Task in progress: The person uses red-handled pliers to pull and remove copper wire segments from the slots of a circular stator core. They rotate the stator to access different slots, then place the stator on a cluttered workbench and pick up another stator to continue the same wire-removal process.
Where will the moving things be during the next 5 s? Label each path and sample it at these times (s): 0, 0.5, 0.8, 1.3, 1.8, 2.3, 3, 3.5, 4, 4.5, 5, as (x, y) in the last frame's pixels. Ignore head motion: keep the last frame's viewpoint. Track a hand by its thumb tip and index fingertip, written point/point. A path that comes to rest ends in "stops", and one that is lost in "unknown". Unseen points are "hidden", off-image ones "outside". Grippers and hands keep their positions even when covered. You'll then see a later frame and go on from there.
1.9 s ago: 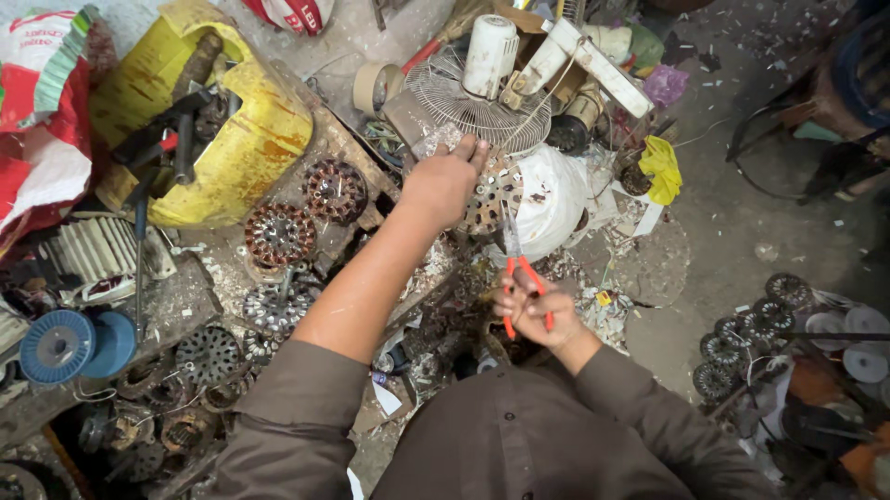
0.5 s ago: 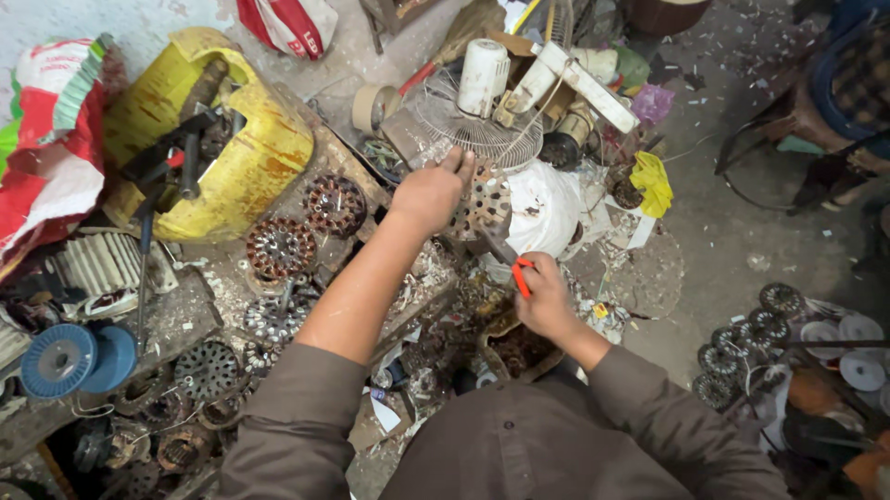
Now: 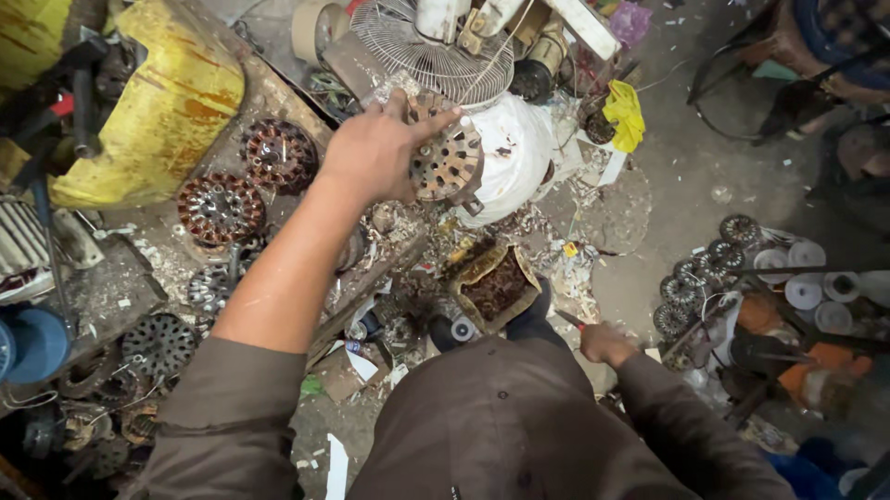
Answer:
red-handled pliers: (580, 325) (511, 248) (493, 237) (480, 217) (468, 219) (474, 215) (585, 327) (500, 258) (498, 241) (505, 234) (486, 233)
left hand: (406, 194)/(462, 108) (408, 200)/(460, 104) (408, 199)/(459, 103) (405, 195)/(456, 107) (408, 169)/(460, 111) (390, 172)/(457, 114) (438, 204)/(431, 89) (398, 202)/(440, 110) (399, 192)/(442, 109) (402, 156)/(445, 116) (403, 157)/(445, 113)
right hand: (582, 348)/(587, 346) (530, 297)/(503, 261) (515, 285)/(484, 256) (502, 259)/(483, 246) (485, 265)/(486, 245) (490, 238)/(479, 226) (576, 337)/(582, 333) (521, 308)/(491, 277) (512, 288)/(489, 255) (532, 275)/(508, 258) (505, 272)/(483, 256)

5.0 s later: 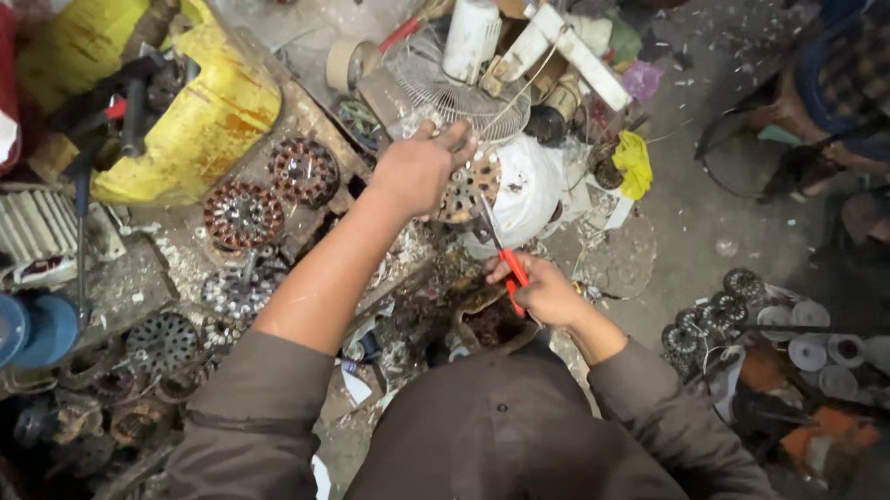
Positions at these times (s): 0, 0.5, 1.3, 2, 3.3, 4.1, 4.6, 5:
red-handled pliers: (503, 254) (504, 239) (502, 231) (476, 248) (494, 255) (468, 237) (468, 260) (529, 323)
bare slotted stator core: (462, 182) (463, 175) (452, 174) (446, 174) (460, 165) (444, 173) (433, 182) (428, 185)
left hand: (431, 176)/(474, 139) (434, 167)/(472, 133) (416, 171)/(464, 132) (420, 167)/(463, 132) (427, 196)/(459, 126) (415, 206)/(449, 132) (408, 210)/(439, 143) (412, 220)/(433, 160)
right hand: (520, 294)/(499, 277) (522, 274)/(506, 258) (516, 253)/(522, 232) (495, 271)/(480, 258) (505, 306)/(482, 274) (483, 276)/(470, 265) (482, 275)/(477, 265) (534, 333)/(530, 328)

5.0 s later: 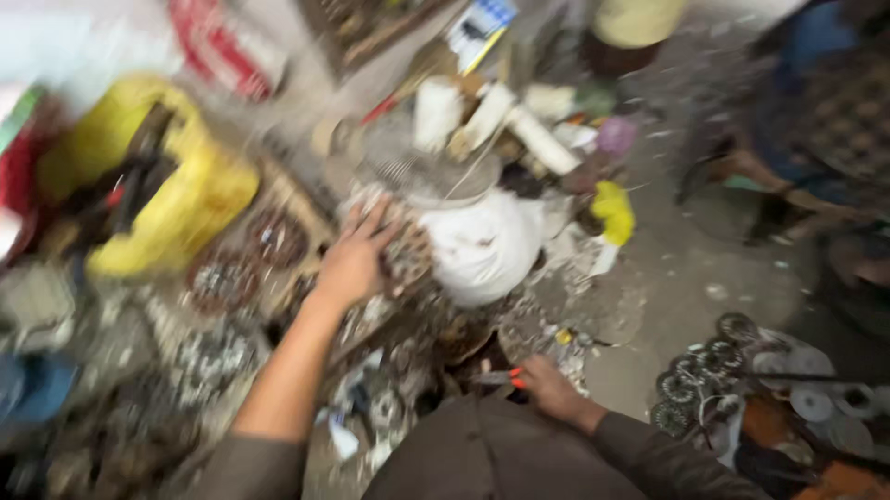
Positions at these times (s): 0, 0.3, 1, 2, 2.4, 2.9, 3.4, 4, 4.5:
red-handled pliers: (510, 378) (527, 381) (570, 389) (575, 406) (562, 396) (570, 397) stops
bare slotted stator core: (396, 250) (381, 243) (377, 250) stops
left hand: (381, 283)/(397, 229) (386, 288)/(365, 235) (423, 291)/(421, 284) (354, 276)/(335, 259) (362, 304)/(363, 305) (356, 279)/(353, 267) (365, 280)/(359, 281) (357, 302)/(360, 308) (435, 334)/(435, 332)
right hand: (516, 388)/(512, 382) (550, 393)/(545, 389) (545, 408)/(563, 406) (548, 416)/(569, 414) (536, 416)/(555, 412) (543, 417)/(566, 411) (534, 418)/(556, 411) (539, 425)/(546, 415) (541, 418)/(559, 413)

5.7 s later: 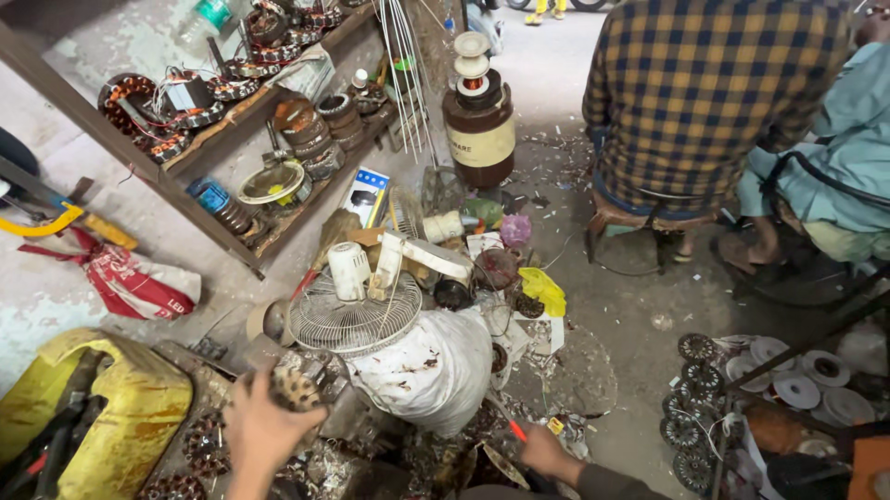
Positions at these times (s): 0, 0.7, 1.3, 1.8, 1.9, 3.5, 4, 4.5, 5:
red-handled pliers: (513, 426) (370, 378) (342, 411) (456, 430) (480, 435) hidden hidden hidden (518, 427)
bare slotted stator core: (293, 393) (335, 448) (347, 467) outside outside outside stops
copper-wound stator core: (209, 444) (209, 444) (209, 444) (209, 444) (209, 444) (209, 444) (234, 394) (176, 422) (253, 332)
left hand: (325, 418)/(266, 361) (330, 467)/(301, 404) (335, 480)/(337, 466) outside outside outside (211, 378)/(208, 375) (177, 419)/(175, 414) (252, 360)/(245, 357)
right hand: (510, 455)/(519, 438) (359, 404)/(360, 393) (336, 443)/(342, 410) (428, 444)/(432, 427) (438, 442)/(443, 424) unknown

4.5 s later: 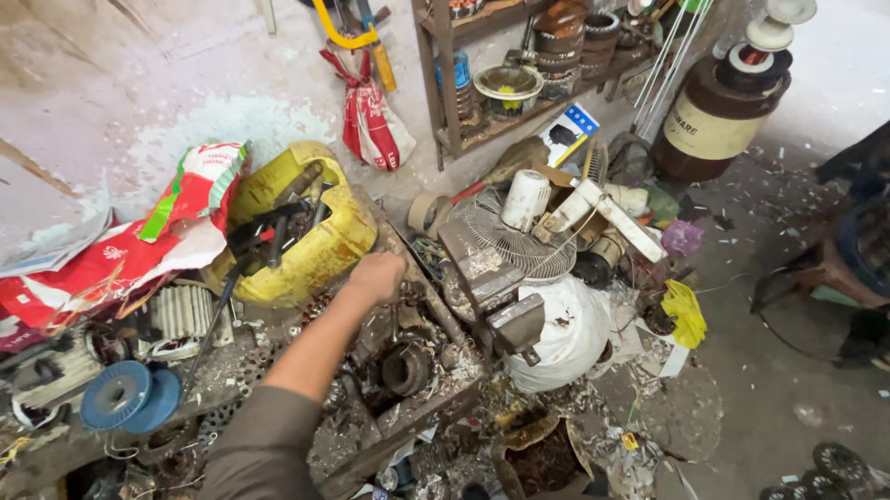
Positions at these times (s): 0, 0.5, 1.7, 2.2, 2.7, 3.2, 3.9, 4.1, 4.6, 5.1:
red-handled pliers: hidden (681, 465) (551, 363) (557, 353) (551, 357) (562, 371) outside outside (592, 373) (578, 355)
copper-wound stator core: (381, 285) (498, 246) (507, 296) (510, 295) (513, 294) (511, 299) (518, 302) (521, 307) (531, 305) (531, 304)
left hand: (390, 283)/(389, 278) (497, 271)/(496, 266) (501, 346)/(516, 260) (506, 342)/(525, 262) (501, 347)/(534, 275) (501, 348)/(531, 274) (534, 349)/(526, 270) (524, 350)/(534, 269) (511, 347)/(536, 267) (513, 350)/(535, 264)

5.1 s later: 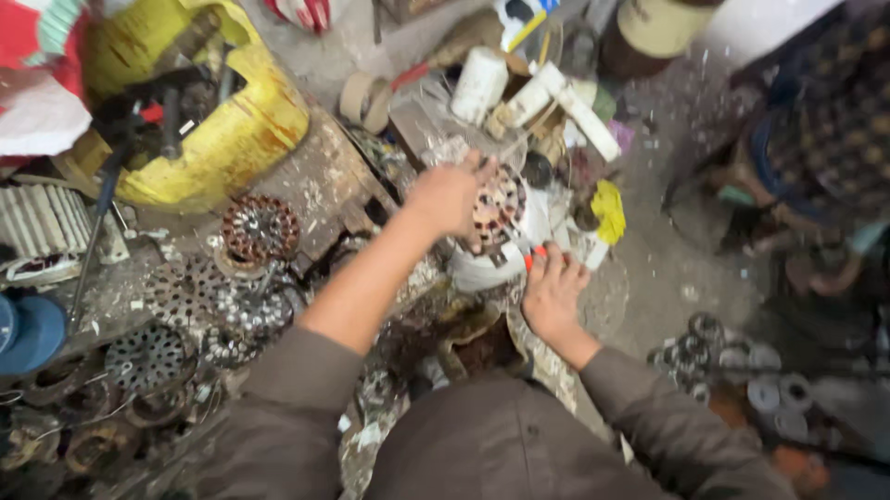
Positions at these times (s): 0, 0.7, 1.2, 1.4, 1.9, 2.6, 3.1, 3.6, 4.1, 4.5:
red-handled pliers: (531, 256) (579, 344) (574, 381) (562, 337) (551, 269) (551, 248) (547, 243) (522, 248) (588, 361) (576, 406)
copper-wound stator core: (487, 203) (480, 204) (483, 210) (484, 221) (480, 222) (474, 219) (481, 218) (479, 218) (486, 218) (479, 228)
left hand: (471, 253)/(497, 155) (492, 251)/(467, 161) (478, 264)/(481, 172) (458, 247)/(496, 171) (485, 238)/(521, 188) (520, 202)/(517, 196) (524, 198)/(511, 201) (526, 191)/(507, 196) (530, 188)/(512, 191) (520, 189)/(506, 192)
right hand: (536, 276)/(540, 249) (569, 355)/(565, 338) (581, 413)/(579, 396) (581, 378)/(567, 337) (566, 298)/(563, 266) (562, 274)/(567, 250) (553, 261)/(547, 242) (527, 263)/(520, 257) (589, 373)/(588, 367) (580, 424)/(579, 415)

